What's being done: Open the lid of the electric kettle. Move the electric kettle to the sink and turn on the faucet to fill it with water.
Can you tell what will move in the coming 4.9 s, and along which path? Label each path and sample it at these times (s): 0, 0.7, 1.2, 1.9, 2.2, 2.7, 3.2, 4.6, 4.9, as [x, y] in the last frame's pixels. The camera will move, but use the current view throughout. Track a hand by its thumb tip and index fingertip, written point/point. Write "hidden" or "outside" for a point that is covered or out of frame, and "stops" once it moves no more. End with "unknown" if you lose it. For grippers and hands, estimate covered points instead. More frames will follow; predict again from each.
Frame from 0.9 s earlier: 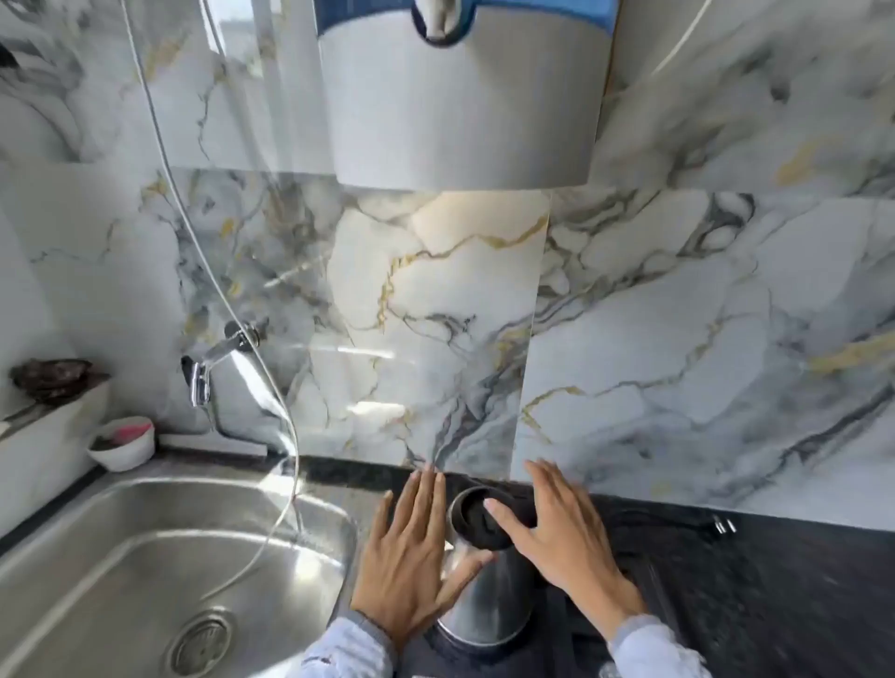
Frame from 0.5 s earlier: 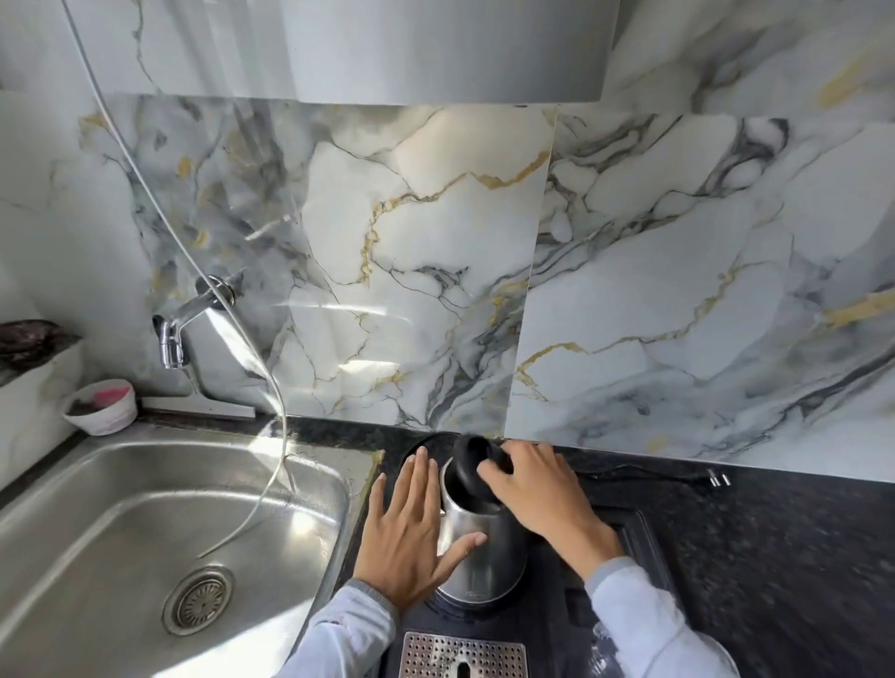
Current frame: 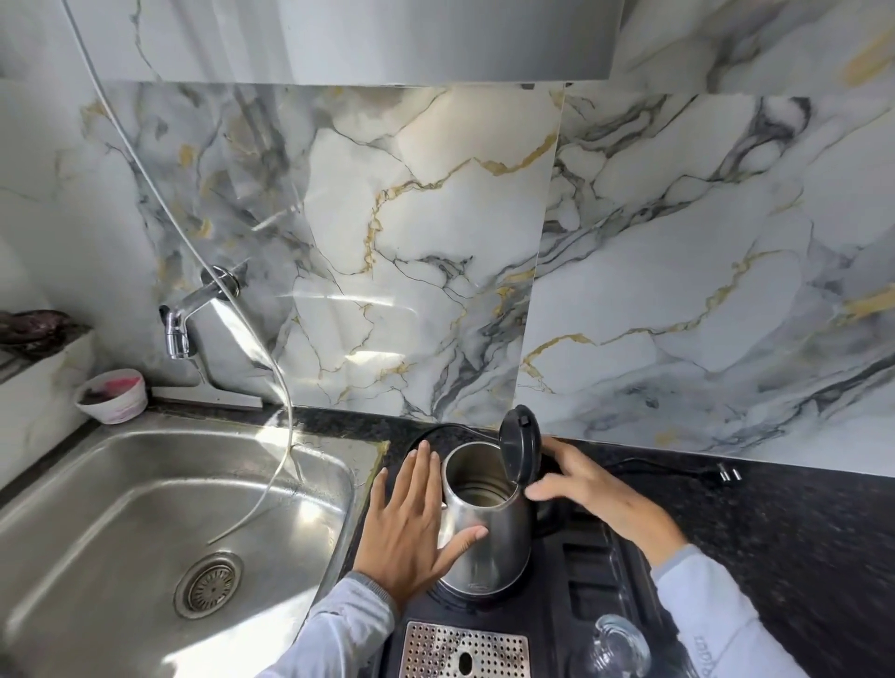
steel electric kettle with black hinged lid: [487, 524] [485, 526] [345, 450] [189, 438] [190, 441] [178, 431] [178, 421] stops
left hand: [481, 528]/[430, 466] [479, 528]/[425, 462] [314, 452]/[285, 386] [145, 341]/[141, 340] [184, 337]/[166, 344] [182, 339]/[163, 343] [152, 395]/[148, 351] [149, 378]/[154, 351] [172, 350]/[183, 338]
right hand: [527, 494]/[507, 465] [495, 465]/[523, 464] [355, 388]/[396, 387] [195, 390]/[232, 391] [190, 390]/[231, 392] [175, 381]/[223, 385] [182, 369]/[225, 373] stops

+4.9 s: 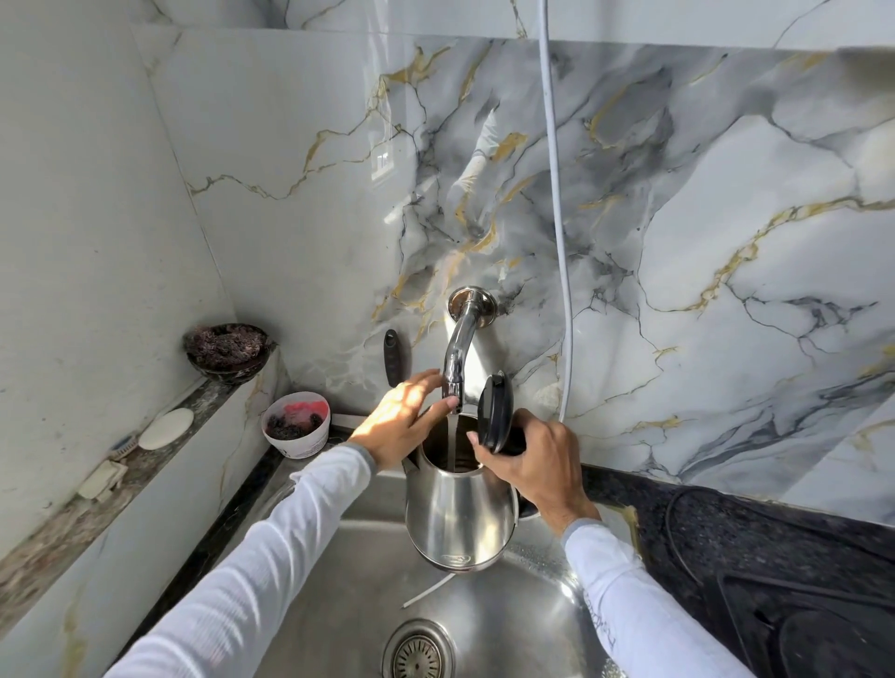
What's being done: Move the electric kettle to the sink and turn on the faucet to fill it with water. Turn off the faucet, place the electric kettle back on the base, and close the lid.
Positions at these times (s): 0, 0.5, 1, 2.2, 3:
steel electric kettle with black hinged lid: [460, 500] [463, 502] [553, 553] outside outside
left hand: [453, 403]/[443, 381] [469, 394]/[438, 387] [544, 542]/[485, 438] outside/[891, 582] outside
right hand: [473, 434]/[507, 438] [474, 439]/[510, 442] [566, 472]/[606, 474] outside outside

